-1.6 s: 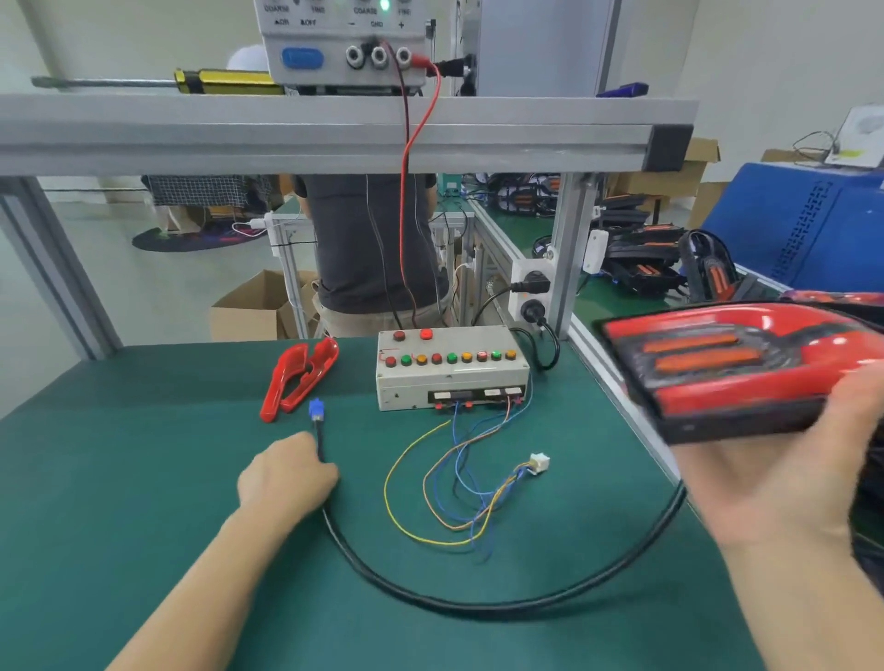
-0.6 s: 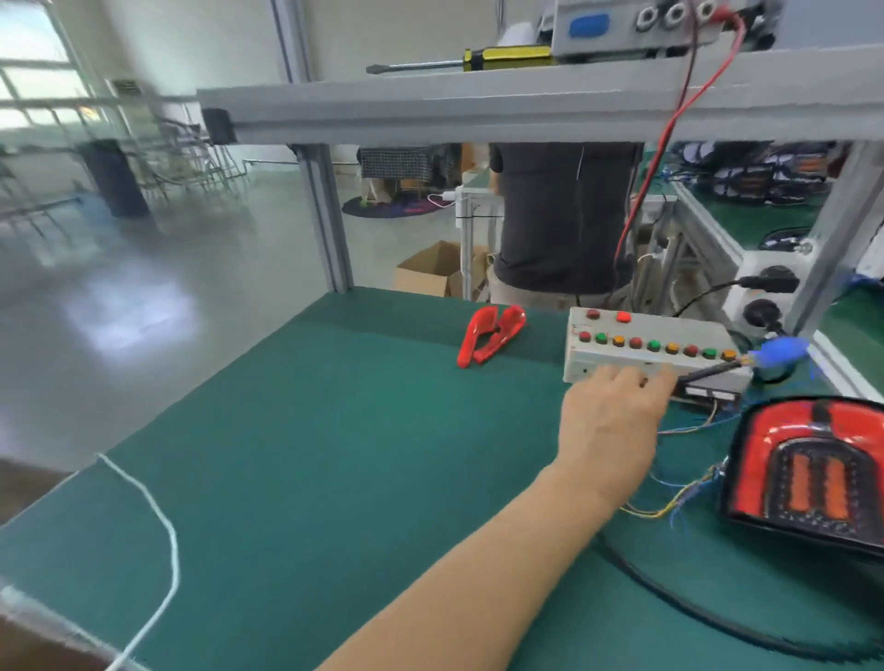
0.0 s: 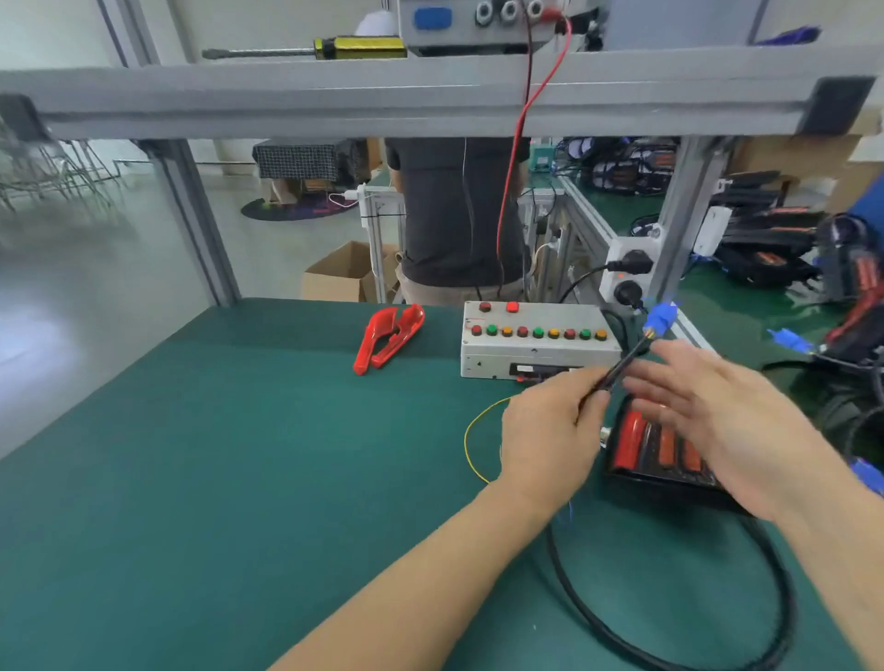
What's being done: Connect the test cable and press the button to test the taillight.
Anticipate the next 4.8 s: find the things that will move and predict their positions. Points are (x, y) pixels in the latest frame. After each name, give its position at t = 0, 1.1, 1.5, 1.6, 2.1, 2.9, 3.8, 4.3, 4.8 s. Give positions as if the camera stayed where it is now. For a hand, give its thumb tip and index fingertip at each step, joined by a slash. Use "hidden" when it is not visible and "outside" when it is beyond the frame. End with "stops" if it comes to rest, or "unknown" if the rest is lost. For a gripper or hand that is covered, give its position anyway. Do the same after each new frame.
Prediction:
red and black taillight with cable and blue plug: (663, 451) (663, 451) (663, 451) (663, 451) (663, 451) (663, 451) (663, 451) (731, 415) (664, 387)
multicolored test wires with white connector: (477, 450) (477, 450) (543, 474) (545, 473) (506, 414) (495, 395) (497, 398) (515, 383) (538, 380)
left hand: (601, 388)/(617, 361) (594, 352)/(615, 330) (608, 438)/(587, 446) (613, 445)/(585, 452) (502, 396)/(534, 374) (511, 352)/(525, 345) (497, 359)/(512, 355) (511, 428)/(526, 433) (539, 444)/(545, 444)
right hand: (663, 345)/(630, 352) (738, 323)/(715, 307) (801, 304)/(783, 285) (809, 303)/(791, 285) (667, 343)/(656, 322) (569, 369)/(554, 355) (689, 364)/(744, 316) (759, 425)/(742, 414) (698, 404)/(668, 389)

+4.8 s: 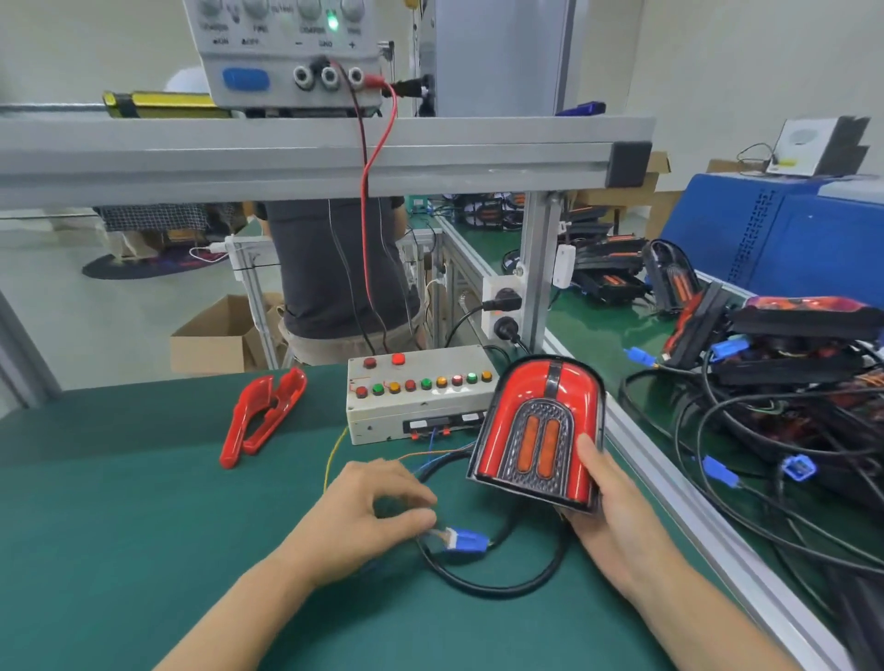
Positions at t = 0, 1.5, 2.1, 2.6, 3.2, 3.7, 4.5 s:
red and black taillight with cable and blue plug: (540, 434) (547, 431) (557, 426) stops
multicolored test wires with white connector: (410, 463) (395, 498) stops
left hand: (434, 515)/(441, 513) (358, 415)/(361, 376) (482, 384)/(480, 361) (481, 407)/(454, 367) (501, 415)/(466, 368) (448, 422)/(467, 368) (448, 418)/(465, 363)
right hand: (575, 439)/(549, 424) (588, 435)/(548, 422) (599, 432)/(556, 420) (602, 430)/(554, 424) (612, 426)/(560, 423) (617, 427)/(553, 424) (621, 422)/(552, 423)

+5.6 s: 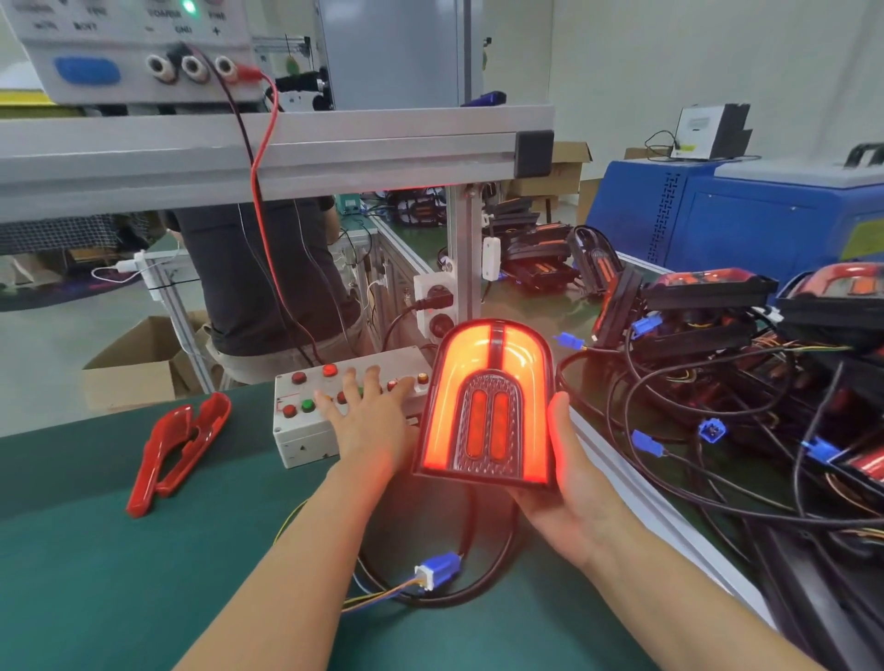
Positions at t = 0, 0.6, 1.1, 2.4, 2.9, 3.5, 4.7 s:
red and black taillight with cable and blue plug: (488, 405) (497, 463) (500, 459) stops
multicolored test wires with white connector: (359, 581) (359, 581) (326, 519) (317, 498) (331, 499) (312, 509) (395, 478)
left hand: (403, 405)/(408, 365) (399, 411)/(406, 362) (437, 566)/(419, 556) (384, 570)/(383, 551) (360, 577)/(355, 572) (309, 565)/(303, 561) (465, 599)/(475, 546)
right hand: (558, 391)/(499, 400) (546, 434)/(507, 464) (538, 434)/(516, 455) (367, 557)/(371, 533) (365, 577)/(385, 567) (390, 565)/(410, 562) (535, 418)/(571, 413)

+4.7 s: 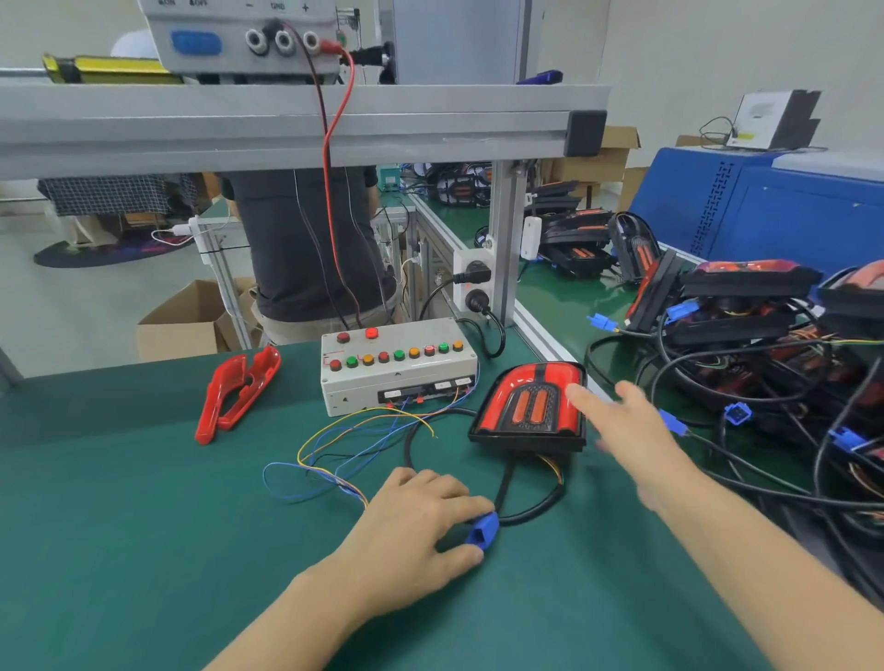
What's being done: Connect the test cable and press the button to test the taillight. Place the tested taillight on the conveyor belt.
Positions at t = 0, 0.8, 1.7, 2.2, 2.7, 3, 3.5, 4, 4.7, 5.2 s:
red and black taillight with cable and blue plug: (532, 407) (596, 392) (547, 395) (625, 373) outside outside outside outside outside outside
left hand: (489, 537)/(500, 495) (483, 516)/(526, 512) (541, 439)/(577, 442) unknown
right hand: (564, 387)/(599, 388) (618, 401)/(592, 405) (581, 433)/(544, 426) (621, 443)/(614, 406) outside outside outside outside outside outside

